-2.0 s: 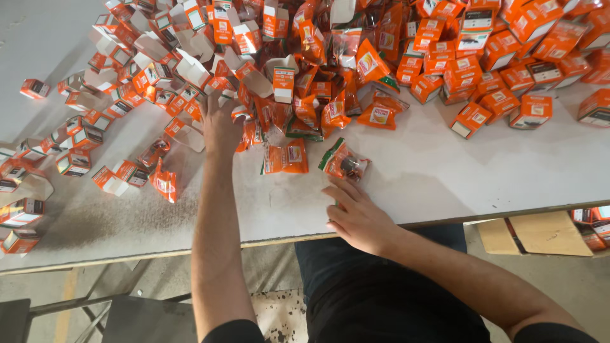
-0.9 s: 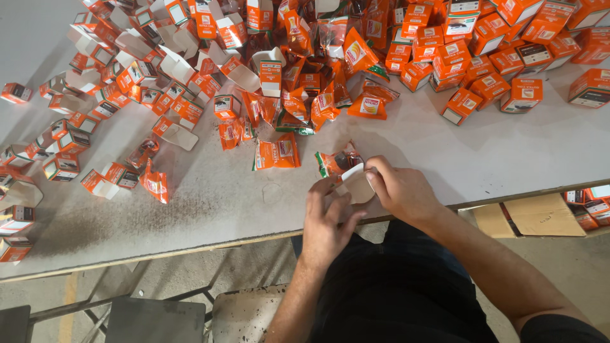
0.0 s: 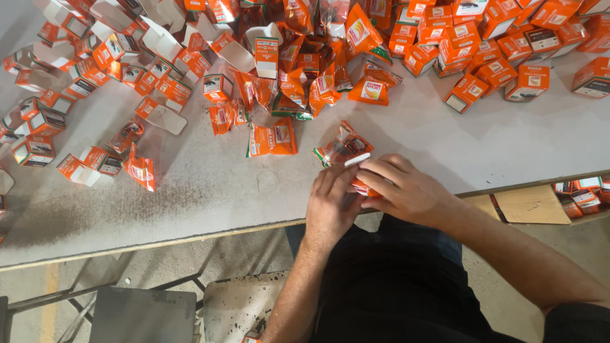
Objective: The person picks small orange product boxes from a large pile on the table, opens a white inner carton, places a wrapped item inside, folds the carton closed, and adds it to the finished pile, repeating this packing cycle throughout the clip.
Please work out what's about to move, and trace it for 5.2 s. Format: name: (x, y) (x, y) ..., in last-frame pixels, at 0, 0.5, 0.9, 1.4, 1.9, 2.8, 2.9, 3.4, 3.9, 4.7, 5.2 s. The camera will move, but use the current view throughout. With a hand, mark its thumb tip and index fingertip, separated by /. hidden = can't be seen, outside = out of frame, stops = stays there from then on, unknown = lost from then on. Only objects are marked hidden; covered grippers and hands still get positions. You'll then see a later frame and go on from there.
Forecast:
small orange carton: (361, 178) (355, 173) (364, 171) (363, 168) (363, 178) (363, 183) (362, 183) (388, 158) (447, 98) stops
small orange carton: hidden hidden hidden hidden hidden hidden hidden hidden hidden (287, 147) (352, 166)
orange plastic packet: (343, 147) (343, 147) (343, 147) (343, 147) (343, 147) (343, 147) (343, 147) (343, 147) (336, 139) (412, 190) (388, 184)
left hand: (361, 198)/(355, 165) (362, 195)/(341, 171) (361, 191)/(359, 170) (359, 193)/(356, 177) (365, 193)/(354, 179) (368, 197)/(357, 175) (367, 197)/(359, 179) (333, 193)/(334, 181) (234, 70)/(231, 24) (301, 147)/(298, 141) (341, 187)/(345, 168)
right hand: (367, 205)/(360, 174) (366, 183)/(358, 176) (389, 179)/(386, 155) (365, 180)/(370, 153) (372, 184)/(358, 168) (375, 193)/(364, 175) (375, 193)/(364, 176) (396, 172)/(396, 151) (328, 164)/(328, 151) (380, 188)/(370, 162) (363, 174)/(368, 169)

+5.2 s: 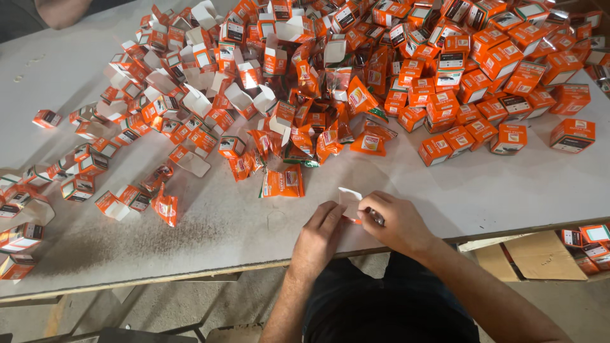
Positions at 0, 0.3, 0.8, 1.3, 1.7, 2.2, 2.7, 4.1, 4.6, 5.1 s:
small orange carton: (351, 206) (351, 216) (356, 212) (353, 213) (357, 213) (357, 213) (359, 211) (353, 225) (351, 222) (357, 218)
orange plastic packet: (376, 217) (374, 218) (392, 210) (357, 215) (359, 215) (358, 218) (357, 216) hidden hidden hidden
left hand: (341, 225)/(344, 207) (335, 233)/(340, 214) (359, 226)/(347, 204) (357, 231)/(350, 202) (363, 229)/(349, 202) (363, 229)/(351, 203) (359, 230)/(345, 208) (351, 234)/(339, 209) (360, 235)/(338, 208) (344, 236)/(333, 213)
right hand: (360, 213)/(364, 209) (368, 216)/(367, 210) (389, 223)/(393, 198) (352, 229)/(351, 204) (360, 208)/(358, 199) (360, 212)/(359, 203) (364, 218)/(360, 207) (363, 240)/(345, 214) (358, 230)/(347, 215) (372, 229)/(356, 211)

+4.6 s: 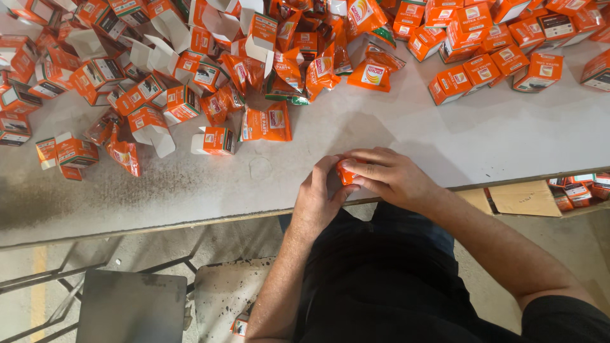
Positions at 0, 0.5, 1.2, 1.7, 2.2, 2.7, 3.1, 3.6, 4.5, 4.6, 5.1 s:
small orange carton: (347, 172) (353, 168) (422, 88) stops
small orange carton: (215, 140) (215, 140) (252, 170) (367, 180) (359, 173) (359, 168) (358, 169) (359, 166) (366, 168) stops
orange plastic packet: (266, 123) (266, 123) (330, 146) (410, 170) (384, 167) (419, 155) (432, 156) (359, 168) (368, 172) (370, 166) hidden
left hand: (357, 186)/(333, 157) (339, 188)/(328, 164) (261, 189)/(255, 178) (345, 200)/(354, 182) (348, 200)/(344, 185) (356, 189)/(347, 159) (356, 187)/(348, 158) (357, 191)/(351, 157) (361, 191)/(364, 171) (363, 187)/(365, 170) (364, 187)/(358, 175)
right hand: (356, 184)/(345, 167) (371, 181)/(355, 161) (313, 193)/(318, 174) (390, 162)/(391, 158) (369, 158)/(367, 150) (410, 132)/(408, 157) (412, 161)/(426, 145) (384, 184)/(366, 166) (364, 188)/(363, 164) (375, 176)/(392, 144) (369, 170)/(375, 135)

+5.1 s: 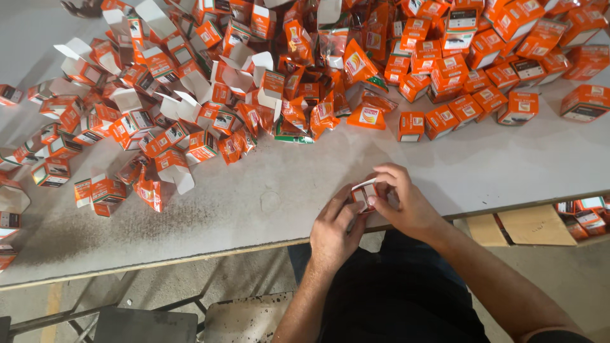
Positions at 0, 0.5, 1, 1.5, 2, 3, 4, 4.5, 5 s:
small orange carton: (368, 194) (365, 198) (363, 196) (431, 143) stops
small orange carton: (272, 88) (272, 88) (272, 88) (272, 88) (297, 158) (354, 196) (342, 191) (353, 195) (352, 193)
orange plastic packet: (322, 115) (322, 115) (322, 115) (322, 115) (343, 157) (378, 191) (353, 199) (355, 204) (352, 198)
left hand: (365, 216)/(359, 204) (362, 212)/(346, 198) (363, 214)/(357, 199) (271, 132)/(275, 104) (287, 155)/(283, 154) (348, 208)/(341, 200) (359, 216)/(343, 181) (366, 213)/(345, 189) (359, 210)/(339, 188)
right hand: (370, 199)/(374, 168) (370, 212)/(359, 196) (370, 216)/(362, 204) (372, 155)/(371, 132) (349, 171)/(350, 161) (364, 191)/(369, 174) (368, 219)/(355, 200) (365, 210)/(357, 201) (362, 204)/(357, 186)

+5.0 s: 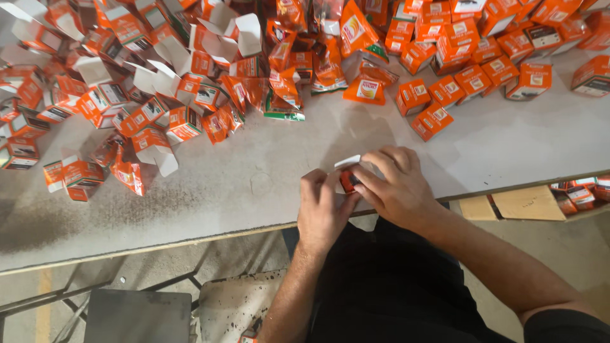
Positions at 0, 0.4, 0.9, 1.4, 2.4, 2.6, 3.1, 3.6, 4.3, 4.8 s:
small orange carton: (349, 175) (354, 175) (351, 178) (352, 181) (411, 135) stops
small orange carton: hidden hidden hidden hidden (179, 67) (258, 151) (319, 181) (353, 190) (346, 170) (354, 176)
orange plastic packet: (284, 88) (284, 88) (284, 88) (284, 88) (293, 95) (338, 159) hidden hidden (350, 175) (356, 183)
left hand: (356, 194)/(335, 171) (353, 194)/(353, 178) (357, 196)/(346, 188) (357, 196)/(339, 182) (187, 57)/(178, 55) (269, 139)/(263, 131) (341, 204)/(315, 176) (337, 206)/(341, 188) (359, 202)/(340, 162) (359, 198)/(353, 163)
right hand: (360, 188)/(355, 169) (359, 191)/(363, 163) (361, 184)/(360, 158) (358, 195)/(351, 182) (297, 94)/(294, 79) (333, 175)/(334, 165) (361, 183)/(347, 170) (365, 174)/(363, 157) (350, 191)/(349, 177) (353, 179)/(358, 167)

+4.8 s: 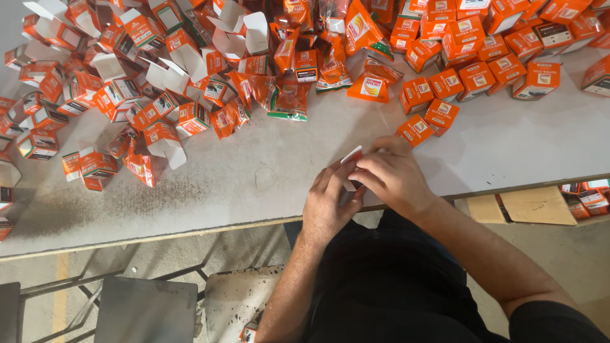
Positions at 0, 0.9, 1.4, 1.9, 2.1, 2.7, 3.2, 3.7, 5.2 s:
small orange carton: (354, 171) (359, 165) (361, 180) (362, 176) (376, 171) (448, 108) stops
small orange carton: (255, 34) (255, 34) (255, 34) (255, 34) (255, 34) (255, 34) (252, 30) (300, 149) (353, 173)
orange plastic packet: (370, 87) (370, 87) (370, 87) (370, 87) (370, 87) (370, 87) (350, 139) (382, 165) (358, 174)
left hand: (358, 194)/(353, 158) (358, 191)/(360, 169) (356, 192)/(346, 181) (355, 196)/(356, 182) (357, 200)/(362, 178) (307, 151)/(299, 131) (266, 41)/(254, 32) (312, 143)/(298, 128) (359, 196)/(348, 168)
right hand: (353, 175)/(359, 163) (367, 186)/(364, 162) (370, 193)/(360, 173) (364, 196)/(362, 180) (374, 184)/(374, 170) (371, 130)/(378, 94) (349, 149)/(347, 125) (371, 167)/(366, 153) (361, 200)/(358, 172)

